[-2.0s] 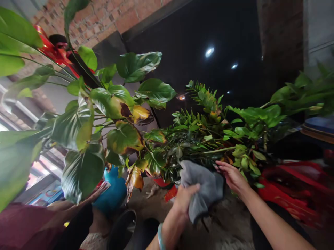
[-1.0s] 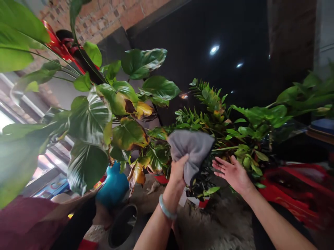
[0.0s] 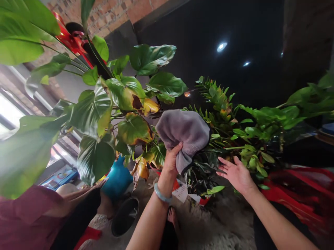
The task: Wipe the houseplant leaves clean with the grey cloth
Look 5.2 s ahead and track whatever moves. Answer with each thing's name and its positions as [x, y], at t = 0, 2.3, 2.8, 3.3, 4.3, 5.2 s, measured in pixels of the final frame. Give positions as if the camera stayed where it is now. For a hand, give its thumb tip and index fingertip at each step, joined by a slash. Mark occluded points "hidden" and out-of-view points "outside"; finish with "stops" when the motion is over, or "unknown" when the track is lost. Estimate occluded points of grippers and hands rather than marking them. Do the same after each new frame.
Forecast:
grey cloth: [184, 135] [172, 167] [173, 151] [190, 140] [209, 162] [211, 185]
left hand: [184, 143]/[180, 138] [173, 169]/[169, 163] [174, 163]/[173, 158] [190, 148]/[189, 144] [207, 160]/[199, 150] [213, 181]/[207, 174]
right hand: [234, 155]/[219, 159] [227, 159]/[220, 161] [230, 157]/[221, 159] [233, 157]/[222, 158] [238, 157]/[226, 159] [236, 157]/[223, 160]

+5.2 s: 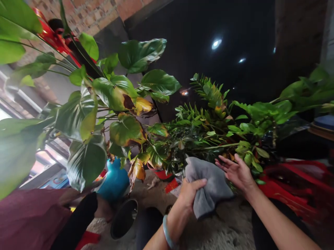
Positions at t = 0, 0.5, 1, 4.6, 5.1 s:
grey cloth: [207, 183] [203, 179] [195, 166] [186, 199] [196, 195]
left hand: [209, 179]/[203, 172] [203, 178]/[198, 171] [193, 171]/[190, 163] [180, 198]/[176, 194] [189, 183]/[190, 178]
right hand: [231, 154]/[219, 158] [227, 154]/[217, 157] [217, 163]/[221, 160] [218, 162]/[211, 159] [221, 160]/[212, 159]

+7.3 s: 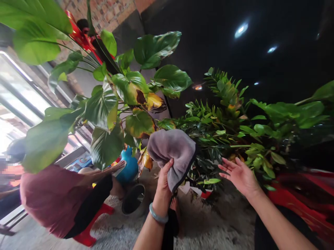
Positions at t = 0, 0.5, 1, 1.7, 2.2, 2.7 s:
grey cloth: [174, 154] [163, 149] [161, 160] [175, 152] [196, 152] [209, 171]
left hand: [177, 163]/[177, 160] [163, 153]/[164, 152] [159, 159]/[161, 156] [177, 157]/[175, 153] [193, 154]/[196, 151] [204, 163]/[202, 157]

